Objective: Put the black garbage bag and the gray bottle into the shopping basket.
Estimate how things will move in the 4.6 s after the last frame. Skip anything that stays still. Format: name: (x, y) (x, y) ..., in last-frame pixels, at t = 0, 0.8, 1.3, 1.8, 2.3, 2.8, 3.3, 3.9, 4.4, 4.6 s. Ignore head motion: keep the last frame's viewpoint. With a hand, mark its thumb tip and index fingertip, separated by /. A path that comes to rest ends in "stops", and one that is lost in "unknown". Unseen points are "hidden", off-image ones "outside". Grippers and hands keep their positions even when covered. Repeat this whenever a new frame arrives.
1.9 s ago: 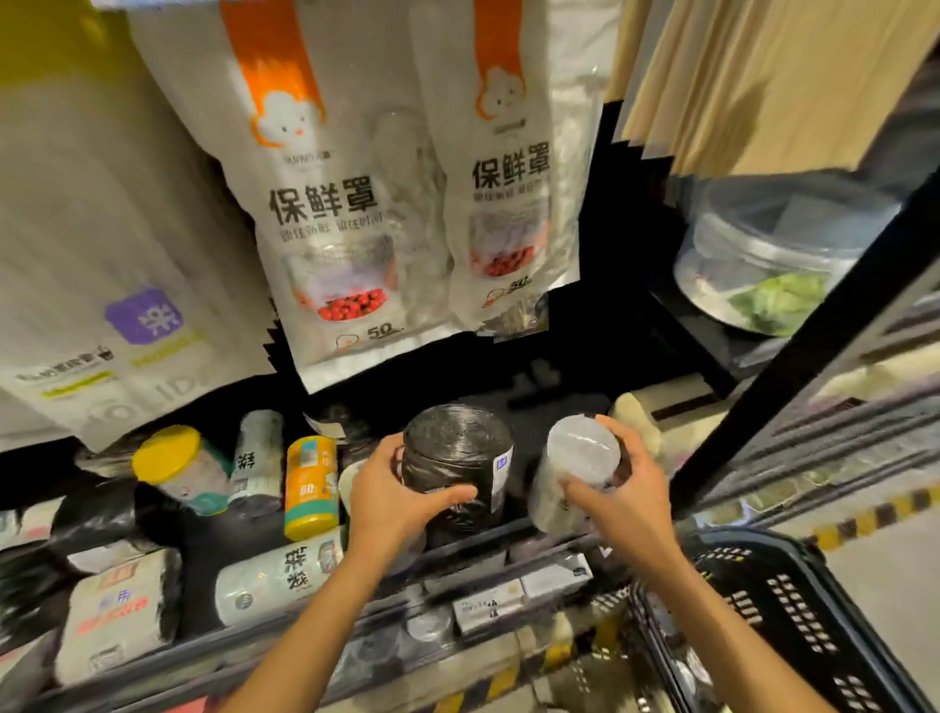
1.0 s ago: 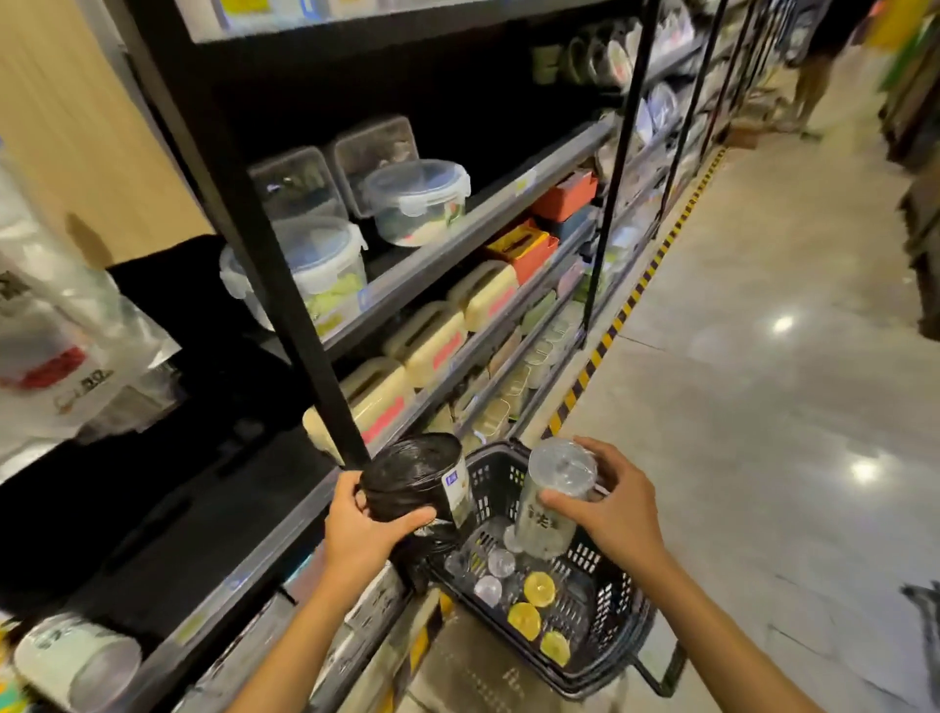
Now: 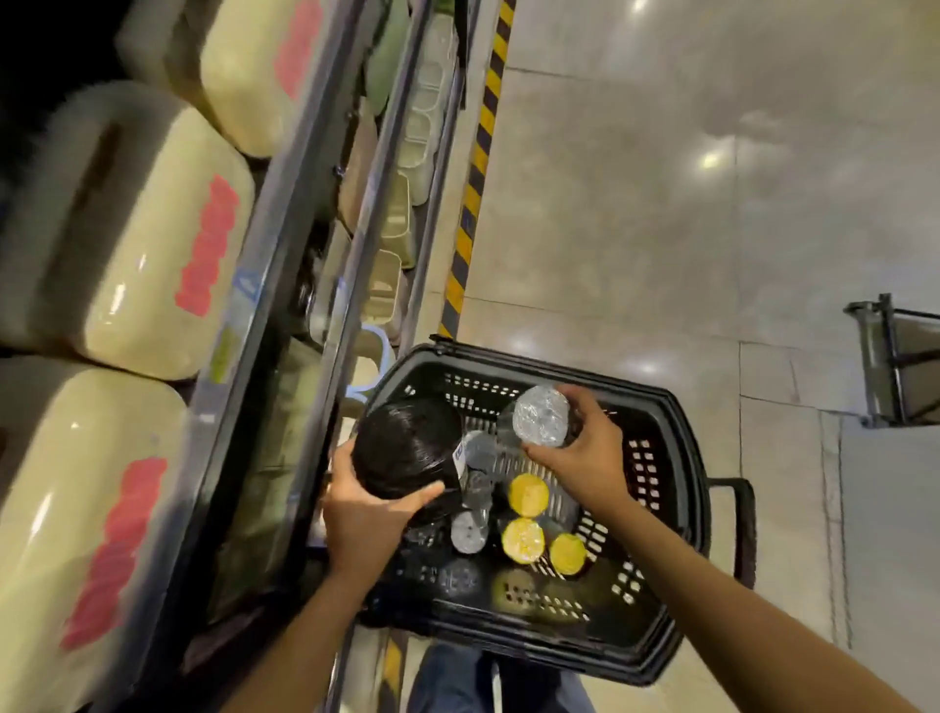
black garbage bag roll: (408, 453) (414, 464) (419, 462) (422, 464) (423, 464) (425, 458) (432, 456) (442, 457) (432, 525) outside
gray bottle with white top: (536, 420) (491, 409) (487, 429) (510, 417) (529, 420) (504, 421) (509, 428) (506, 443) stops
left hand: (450, 484)/(373, 435) (437, 488)/(383, 458) (442, 487)/(390, 458) (445, 485)/(396, 459) (446, 486)/(397, 458) (446, 478)/(398, 451) (453, 476)/(405, 450) (466, 487)/(407, 443) (495, 579)/(354, 510) outside
right hand: (517, 446)/(548, 394) (480, 426)/(502, 392) (483, 445)/(502, 410) (505, 428)/(527, 401) (521, 428)/(549, 404) (489, 432)/(515, 408) (503, 437)/(523, 422) (511, 465)/(524, 441) (565, 515)/(563, 442) (600, 696)/(561, 562)

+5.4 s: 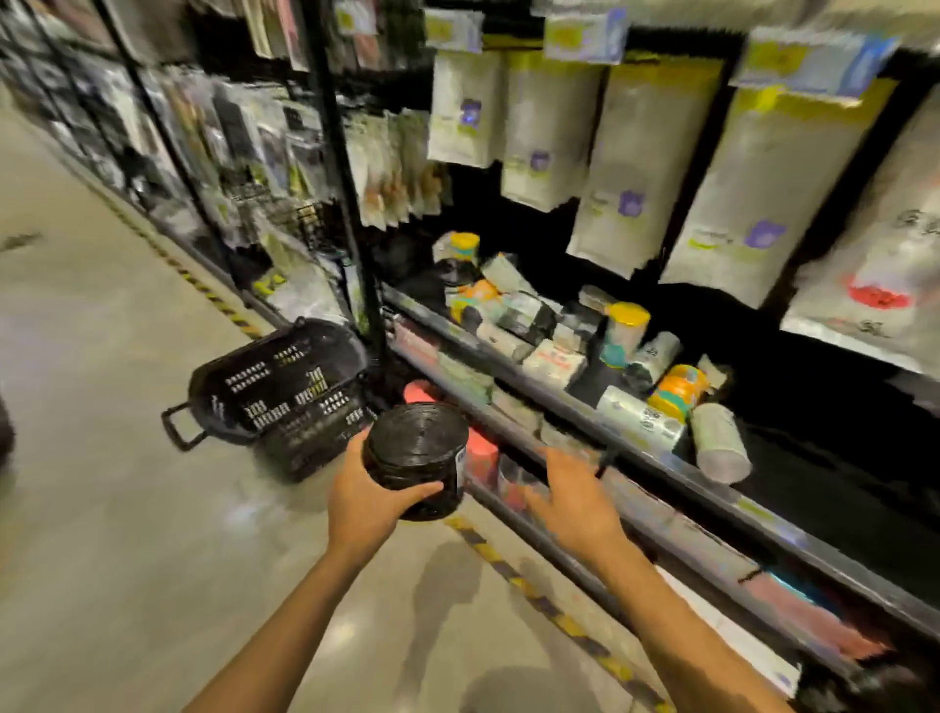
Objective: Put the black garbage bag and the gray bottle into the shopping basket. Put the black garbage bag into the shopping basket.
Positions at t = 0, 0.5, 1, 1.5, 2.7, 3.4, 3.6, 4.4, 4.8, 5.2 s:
black garbage bag roll: (417, 459) (236, 390) (242, 319) (199, 312) (262, 414) (271, 431) (273, 432) (230, 343) hidden hidden
left hand: (444, 489)/(386, 430) (262, 404)/(203, 378) (267, 326)/(210, 317) (220, 314)/(173, 317) (276, 413)/(247, 421) (280, 428)/(257, 438) (277, 431)/(256, 439) (230, 339)/(219, 345) (215, 283)/(206, 287) (244, 255)/(247, 253)
right hand: (518, 477)/(531, 443) (328, 385)/(337, 358) (310, 310)/(312, 300) (266, 296)/(269, 288) (241, 362)/(241, 351) (243, 362)/(242, 352) (243, 362)/(241, 353) (245, 321)/(243, 319) (242, 275)/(245, 272) (276, 265)/(289, 258)

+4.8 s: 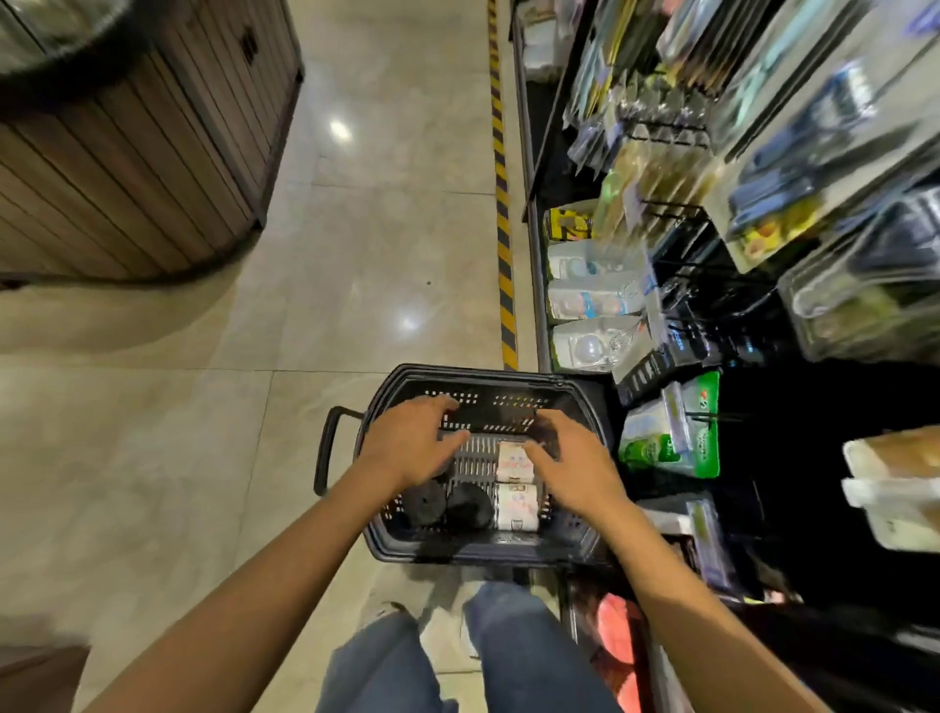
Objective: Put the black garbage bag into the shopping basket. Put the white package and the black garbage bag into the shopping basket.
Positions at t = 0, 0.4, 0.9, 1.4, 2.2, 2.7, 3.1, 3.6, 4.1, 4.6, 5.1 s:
white package with red and blue text: outside outside outside outside outside outside outside (493, 608) (497, 443) (498, 418) (514, 453)
black garbage bag roll: outside outside outside outside outside outside outside outside (590, 488) (537, 470) (532, 490)
left hand: (470, 426)/(457, 396) (550, 562)/(563, 509) outside outside outside outside outside (458, 641)/(474, 595) (492, 446)/(482, 432) (492, 425)/(490, 421) (506, 459)/(502, 462)
right hand: (523, 438)/(533, 406) (599, 633)/(637, 593) outside outside outside outside outside outside (562, 507)/(634, 449) (520, 489)/(567, 443) (516, 504)/(555, 472)

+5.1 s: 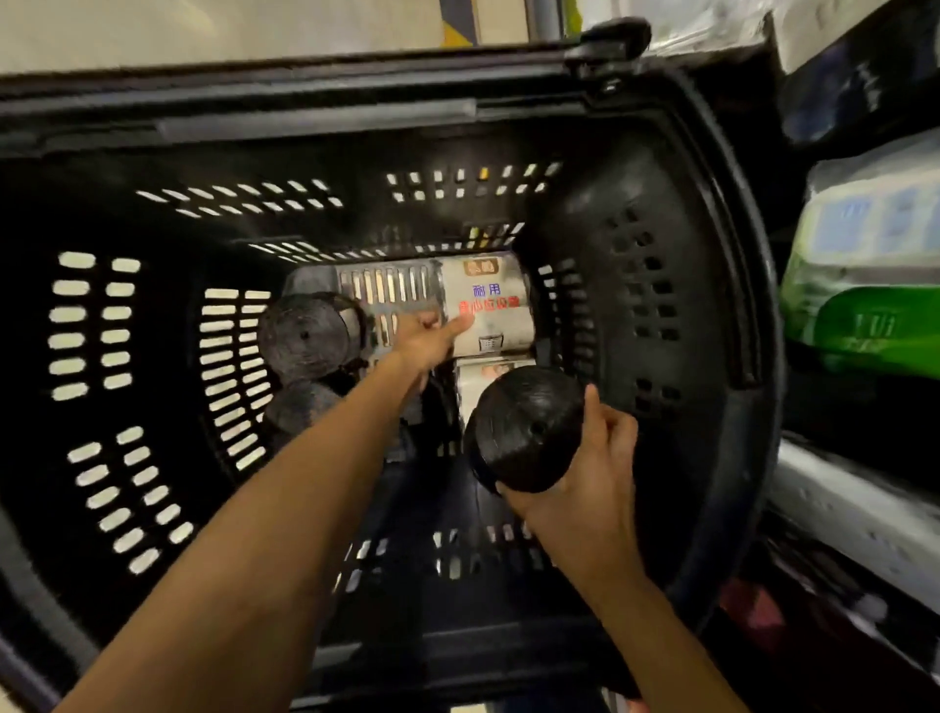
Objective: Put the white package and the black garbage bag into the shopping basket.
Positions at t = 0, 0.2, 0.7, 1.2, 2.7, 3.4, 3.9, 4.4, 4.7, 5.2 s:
black garbage bag roll: (526, 429) (528, 420) (513, 413) (395, 410) (368, 325) (375, 333) (379, 339) (379, 339) (379, 339) hidden
left hand: (469, 322)/(462, 326) (476, 345)/(474, 348) (467, 344)/(439, 315) (237, 387)/(209, 298) (60, 348)/(29, 273) (71, 353)/(21, 274) (60, 376)/(7, 258) unknown
right hand: (483, 477)/(585, 371) (486, 468)/(582, 375) (472, 461)/(575, 367) (362, 493)/(476, 327) (346, 369)/(402, 279) (356, 379)/(405, 291) (306, 389)/(355, 320) unknown

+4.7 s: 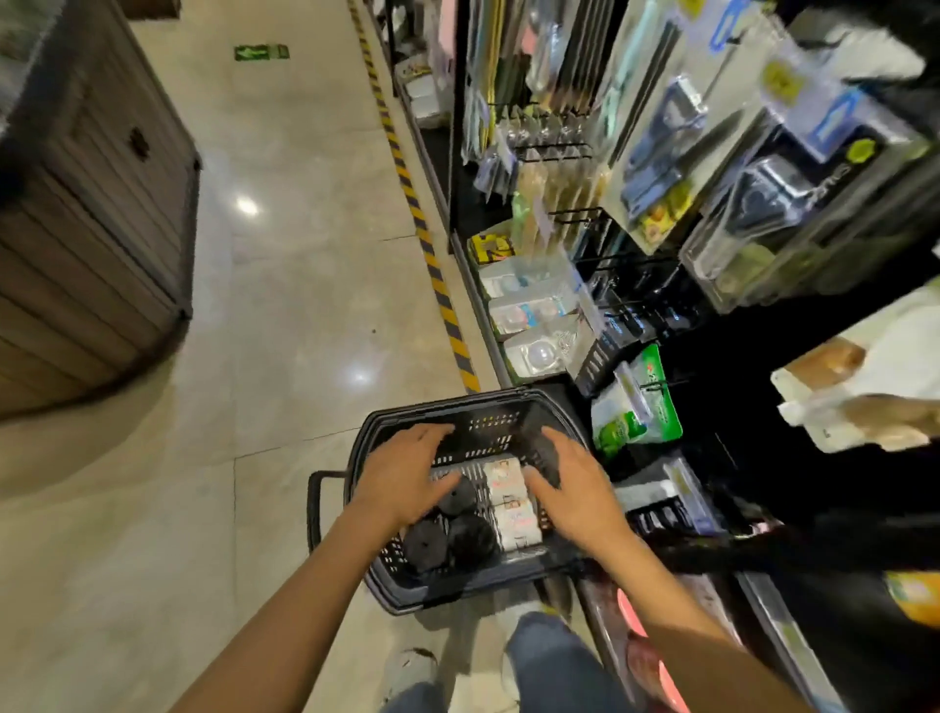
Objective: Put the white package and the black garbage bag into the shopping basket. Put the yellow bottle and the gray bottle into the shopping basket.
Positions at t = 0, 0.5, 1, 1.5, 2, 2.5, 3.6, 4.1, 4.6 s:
left hand: (465, 464)/(456, 412) (667, 629)/(686, 554) outside outside outside outside unknown
right hand: (524, 463)/(543, 422) (759, 712)/(811, 678) outside outside outside outside unknown

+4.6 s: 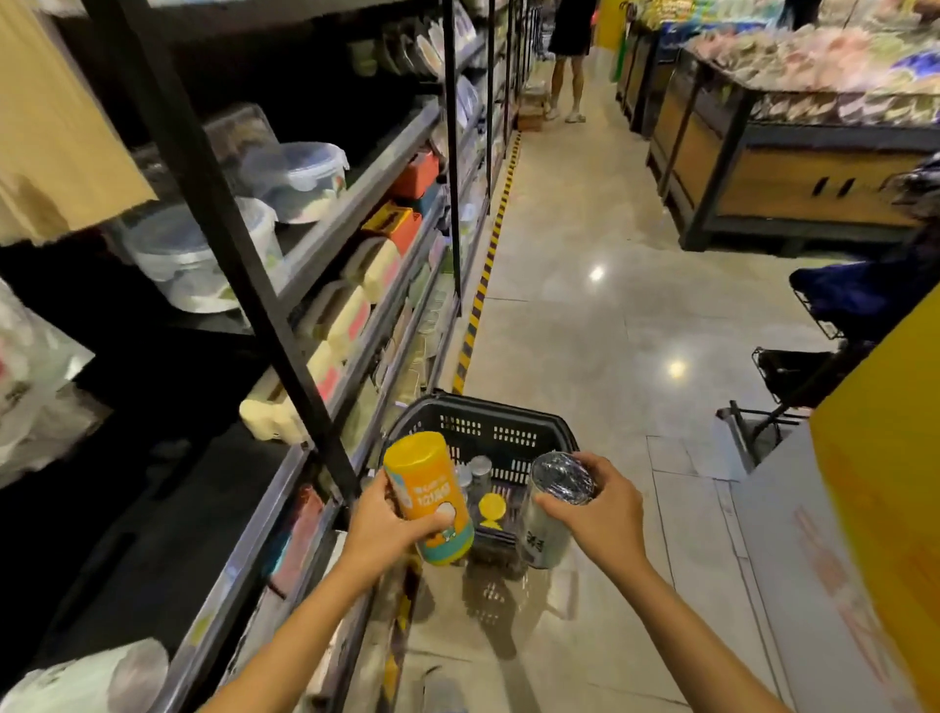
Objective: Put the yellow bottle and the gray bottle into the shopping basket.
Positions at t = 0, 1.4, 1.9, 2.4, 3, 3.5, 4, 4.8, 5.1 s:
yellow bottle with teal band: (429, 497) (526, 474) (533, 511) (532, 522) stops
gray bottle with black top: (554, 507) (531, 491) (533, 494) (529, 496) (528, 498) (519, 482) (467, 441) (420, 485) (414, 486)
left hand: (456, 517)/(423, 472) (528, 490)/(524, 473) (532, 523)/(530, 506) (526, 531)/(537, 508) (530, 530)/(537, 509) (518, 494)/(519, 475) (422, 432)/(418, 421) (414, 459)/(403, 440) (415, 461)/(405, 441)
right hand: (534, 497)/(564, 458) (513, 502)/(536, 485) (516, 498)/(540, 492) (512, 501)/(537, 492) (510, 503)/(535, 494) (502, 489)/(526, 477) (453, 452)/(469, 436) (419, 495)/(419, 474) (414, 497)/(417, 477)

